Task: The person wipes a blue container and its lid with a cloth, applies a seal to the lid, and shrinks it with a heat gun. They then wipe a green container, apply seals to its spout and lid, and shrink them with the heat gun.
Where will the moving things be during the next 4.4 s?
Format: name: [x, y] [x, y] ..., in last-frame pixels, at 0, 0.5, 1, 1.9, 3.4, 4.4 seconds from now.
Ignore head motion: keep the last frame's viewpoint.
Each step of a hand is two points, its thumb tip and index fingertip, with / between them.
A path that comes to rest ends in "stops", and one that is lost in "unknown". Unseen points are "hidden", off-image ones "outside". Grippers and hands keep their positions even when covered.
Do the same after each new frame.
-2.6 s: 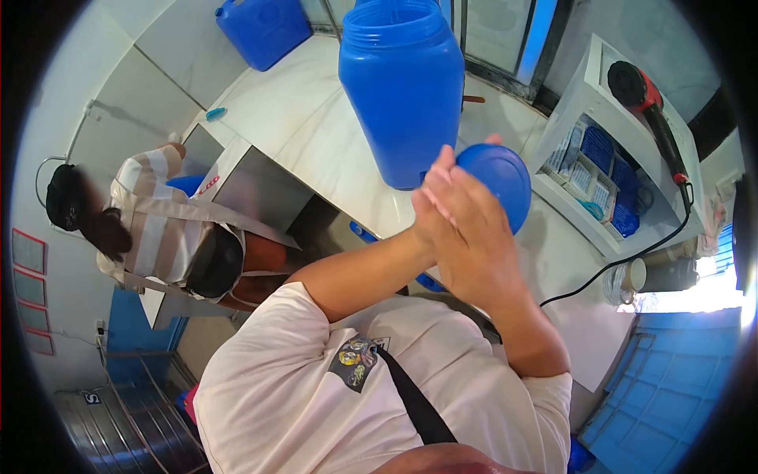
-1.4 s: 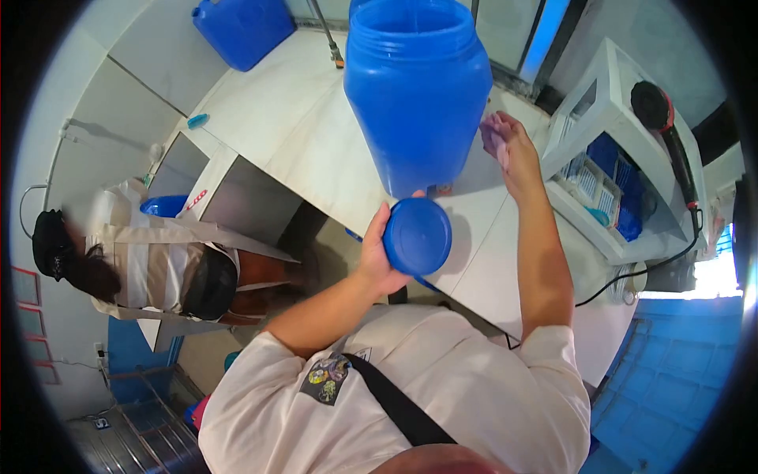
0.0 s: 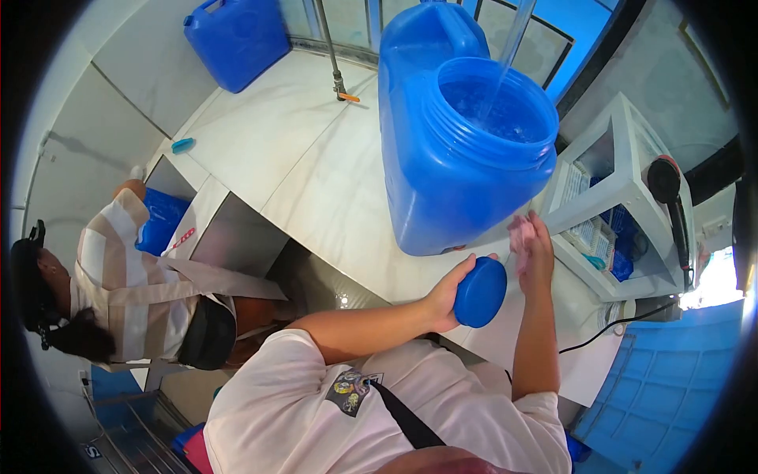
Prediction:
round blue lid: [480, 292] [459, 286] [513, 259] [569, 305] [547, 321] [399, 310]
pink cloth: [520, 237] [503, 231] [469, 271] [579, 261] [698, 270] hidden
left hand: [469, 254]/[495, 258] [445, 248]/[473, 254] [477, 224]/[518, 234] [566, 263]/[593, 245] [532, 286]/[567, 265] [358, 351]/[371, 250]
right hand: [531, 230]/[529, 213] [515, 187]/[507, 183] [498, 294]/[483, 272] [590, 305]/[594, 288] [714, 285]/[724, 265] [501, 172]/[497, 147]

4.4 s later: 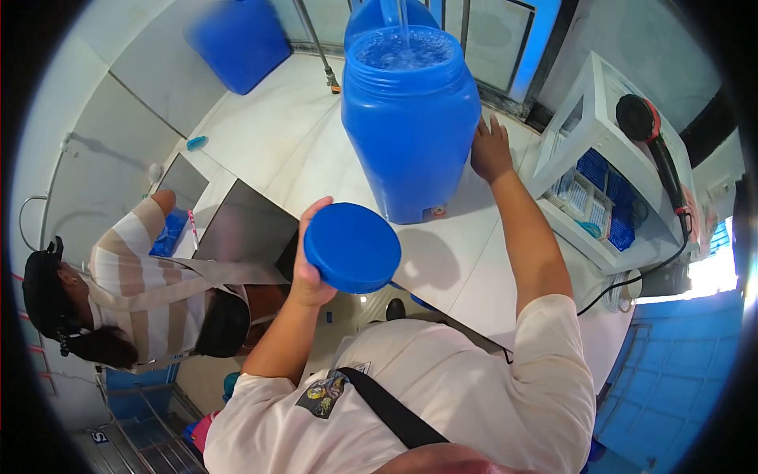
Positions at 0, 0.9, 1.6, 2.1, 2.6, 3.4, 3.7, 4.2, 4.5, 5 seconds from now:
round blue lid: [352, 246] [322, 192] [281, 155] [281, 100] [304, 203] [450, 235] [484, 234] [452, 246] [451, 254] [474, 263]
printed plastic seal band: hidden hidden hidden hidden hidden [501, 251] [501, 250] [524, 240] [458, 263] [462, 245]
left hand: [304, 270]/[334, 199] [273, 243]/[292, 173] [273, 251]/[229, 169] [241, 173]/[228, 111] [266, 228]/[317, 191] [455, 266]/[462, 250] [491, 274]/[490, 260] [469, 257]/[462, 264] [456, 250]/[457, 246] [450, 266]/[459, 240]
right hand: [479, 141]/[473, 117] [635, 281]/[645, 267] [546, 287]/[545, 280] [534, 287]/[533, 279] [556, 184]/[559, 180] [542, 257]/[542, 249] [512, 256]/[513, 258] [541, 228]/[540, 232] [463, 264]/[465, 262] [496, 255]/[491, 254]

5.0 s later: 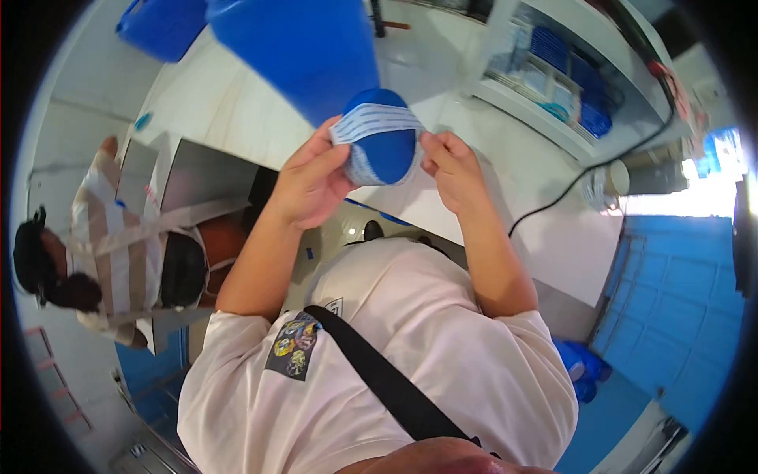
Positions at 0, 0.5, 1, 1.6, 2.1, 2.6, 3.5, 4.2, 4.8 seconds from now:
round blue lid: [379, 136] [417, 145] [425, 150] [405, 107] [441, 140] [449, 142] [427, 47] [441, 11] [454, 10]
printed plastic seal band: [374, 126] [408, 106] [378, 153] [391, 153] [410, 128] [425, 127] [422, 82] [438, 39] [449, 39]
red and black heat gun: [622, 18] [622, 18] [622, 18] [622, 18] [622, 18] [622, 18] hidden [603, 254] [563, 248]
left hand: [344, 142]/[359, 116] [368, 134]/[392, 111] [364, 137]/[407, 112] [336, 113]/[377, 85] [395, 194]/[409, 106] [401, 207]/[423, 123] [314, 48]/[404, 17] [335, 14]/outside [373, 9]/outside
right hand: [428, 137]/[426, 138] [453, 112]/[449, 94] [457, 102]/[432, 95] [449, 171]/[444, 133] [506, 131]/[517, 81] [537, 89]/[544, 35] [699, 156]/[683, 112] [550, 309]/[584, 243] [536, 283]/[535, 259]

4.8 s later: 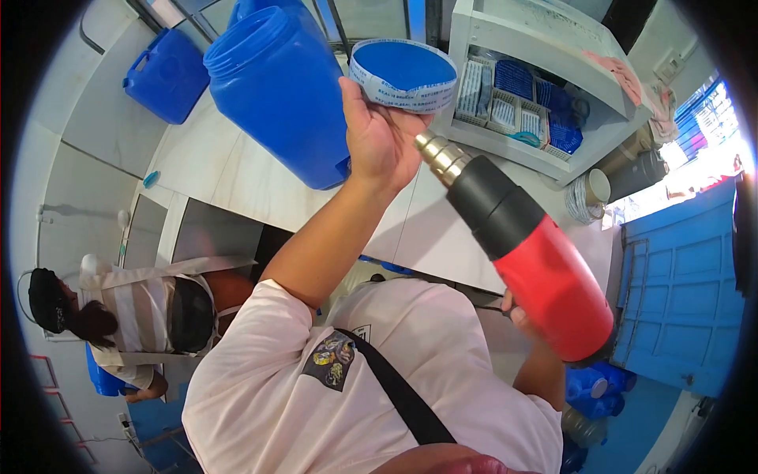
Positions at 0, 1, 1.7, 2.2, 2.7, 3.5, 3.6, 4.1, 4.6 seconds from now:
round blue lid: [403, 70] [403, 90] [399, 94] [405, 47] [404, 80] [444, 202] [444, 206] [426, 211] [426, 210]
printed plastic seal band: [403, 96] [402, 130] [376, 75] [400, 102] [396, 54] [460, 220] [460, 223] [451, 228] [461, 224]
red and black heat gun: [533, 255] [579, 222] [591, 202] [593, 212] [589, 228] [620, 5] outside outside outside
left hand: [340, 80]/[393, 54] [331, 87]/[383, 68] [406, 141]/[418, 71] [338, 53]/[417, 22] [390, 104]/[393, 62] [449, 260]/[450, 219] [450, 266]/[447, 227] [430, 273]/[430, 231] [426, 267]/[425, 235]
right hand: [515, 293]/[508, 271] [569, 283]/[556, 238] [583, 291]/[565, 223] [579, 284]/[572, 231] [580, 281]/[577, 253] [627, 46]/[614, 46] [578, 7]/[581, 7] [519, 15]/[536, 10] [411, 18]/outside

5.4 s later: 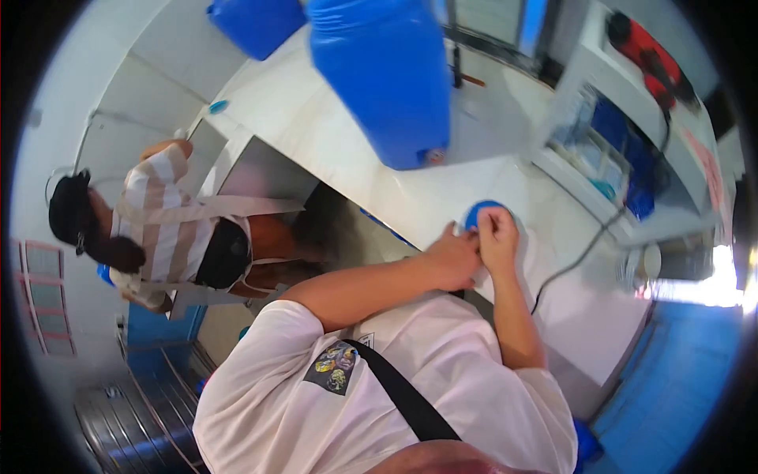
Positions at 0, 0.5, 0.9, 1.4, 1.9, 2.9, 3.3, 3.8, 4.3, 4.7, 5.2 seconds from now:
pink cloth: [705, 164] [705, 164] [705, 164] [735, 192] [389, 68] [382, 78] [411, 108] [665, 91] [698, 149] stops
pink and white toothbrush: hidden hidden hidden hidden hidden [361, 66] [346, 88] [328, 116] [406, 165] [485, 38] [377, 18]
left hand: [470, 287]/[480, 255] [468, 258]/[478, 230] [388, 91]/[302, 58] [394, 95]/[310, 61] [286, 28]/outside [356, 78]/[356, 67] [376, 84]/[378, 66] [330, 115]/[330, 114] [393, 192]/[404, 184] [353, 110]/[299, 72] [374, 90]/[304, 42]
right hand: [482, 214]/[483, 214] [477, 214]/[478, 214] [522, 229]/[524, 220] [695, 140]/[703, 152] [401, 81]/[378, 56] [360, 100]/[340, 89] [393, 116]/[372, 96] [667, 103]/[680, 92] [479, 164]/[511, 111] [492, 58]/[497, 51] outside

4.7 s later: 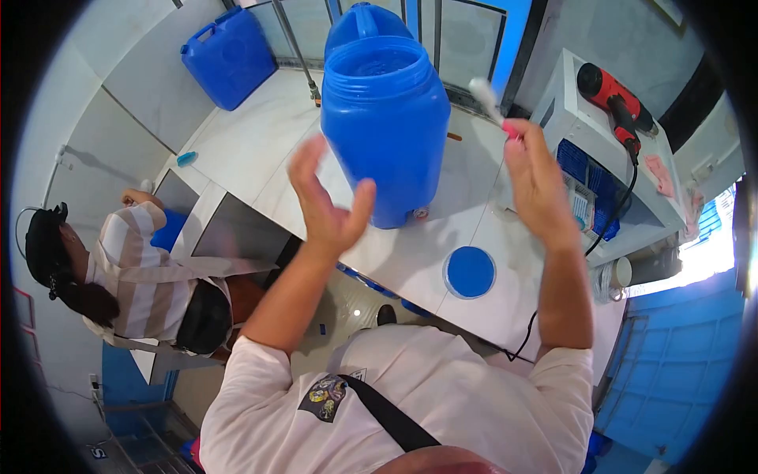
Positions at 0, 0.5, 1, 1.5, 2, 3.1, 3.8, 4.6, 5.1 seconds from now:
round blue lid: [470, 271] [470, 271] [470, 271] [470, 271] [470, 271] [470, 271] [470, 271] [455, 271] [449, 268]
printed plastic seal band: [467, 296] [467, 296] [467, 296] [467, 296] [467, 296] [467, 296] [467, 296] [465, 296] [448, 294]
pink and white toothbrush: [500, 118] [408, 94] [402, 94] [431, 101] [381, 117] [471, 136] [512, 120] [454, 115] [467, 144]
left hand: [370, 183]/[318, 141] [389, 163]/[315, 105] [385, 161]/[311, 110] [386, 160]/[311, 107] [384, 164]/[311, 113] [387, 160]/[309, 109] [412, 232]/[360, 203] [450, 310]/[458, 277] [418, 288]/[417, 260]
right hand: [508, 140]/[507, 129] [456, 78]/[449, 69] [451, 85]/[445, 80] [471, 104]/[464, 93] [431, 144]/[420, 133] [464, 122]/[457, 129] [494, 126]/[487, 127] [443, 120]/[441, 120] [460, 146]/[464, 146]

